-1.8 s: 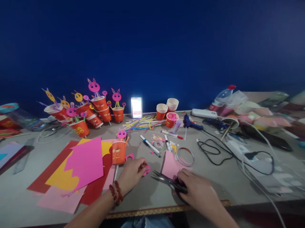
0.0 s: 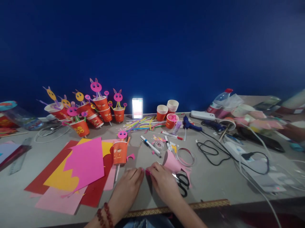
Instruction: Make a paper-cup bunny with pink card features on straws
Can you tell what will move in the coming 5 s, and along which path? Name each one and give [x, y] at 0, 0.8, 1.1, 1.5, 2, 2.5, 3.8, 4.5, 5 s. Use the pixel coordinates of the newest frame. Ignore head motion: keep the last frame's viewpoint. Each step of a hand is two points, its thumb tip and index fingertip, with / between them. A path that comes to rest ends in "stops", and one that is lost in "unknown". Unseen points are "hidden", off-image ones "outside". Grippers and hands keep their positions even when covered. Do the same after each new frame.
white marker with blue band: [151, 145] [145, 141] [147, 139] [156, 175] [161, 197] [169, 169] [153, 167] stops
left hand: [135, 182]/[144, 172] [153, 190]/[154, 171] [140, 174]/[144, 163] [139, 178]/[142, 179] [150, 213]/[149, 223] [134, 197]/[136, 197] [139, 188]/[143, 176] stops
right hand: [153, 174]/[147, 172] [148, 143]/[150, 140] [147, 140]/[150, 138] [147, 170]/[144, 174] [150, 187]/[151, 205] [163, 164]/[163, 171] [147, 168]/[146, 172] stops

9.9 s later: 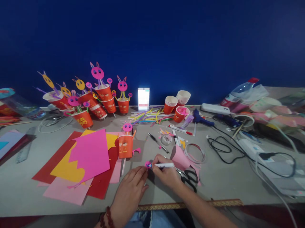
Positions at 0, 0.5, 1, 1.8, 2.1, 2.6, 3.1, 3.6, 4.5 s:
white marker with blue band: [162, 165] [161, 165] [162, 165] [162, 165] [163, 164] [163, 165] [173, 165] [170, 167] [169, 167]
left hand: [145, 183]/[149, 171] [146, 183]/[149, 171] [145, 183]/[149, 171] [145, 183]/[149, 171] [144, 183]/[149, 171] [144, 182]/[149, 170] [153, 183]/[156, 172] [153, 185]/[156, 173] [155, 186]/[156, 173]
right hand: [155, 165]/[154, 169] [155, 165]/[153, 169] [154, 165]/[153, 168] [155, 165]/[154, 169] [156, 164]/[156, 168] [155, 164]/[156, 167] [162, 160]/[161, 162] [161, 165]/[161, 169] [160, 166]/[160, 169]

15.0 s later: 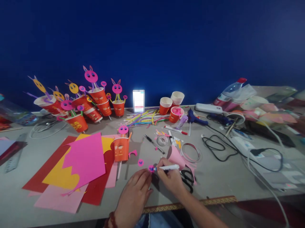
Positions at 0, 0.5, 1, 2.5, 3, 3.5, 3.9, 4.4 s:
white marker with blue band: [166, 167] [167, 167] [170, 167] [164, 215] [162, 211] [160, 207] [150, 137] [146, 136]
left hand: [150, 187]/[153, 175] [150, 188]/[153, 175] [149, 187]/[153, 174] [152, 222]/[141, 221] unknown
right hand: [158, 167]/[158, 172] [158, 167]/[158, 171] [160, 163]/[160, 168] [166, 218]/[166, 216] unknown

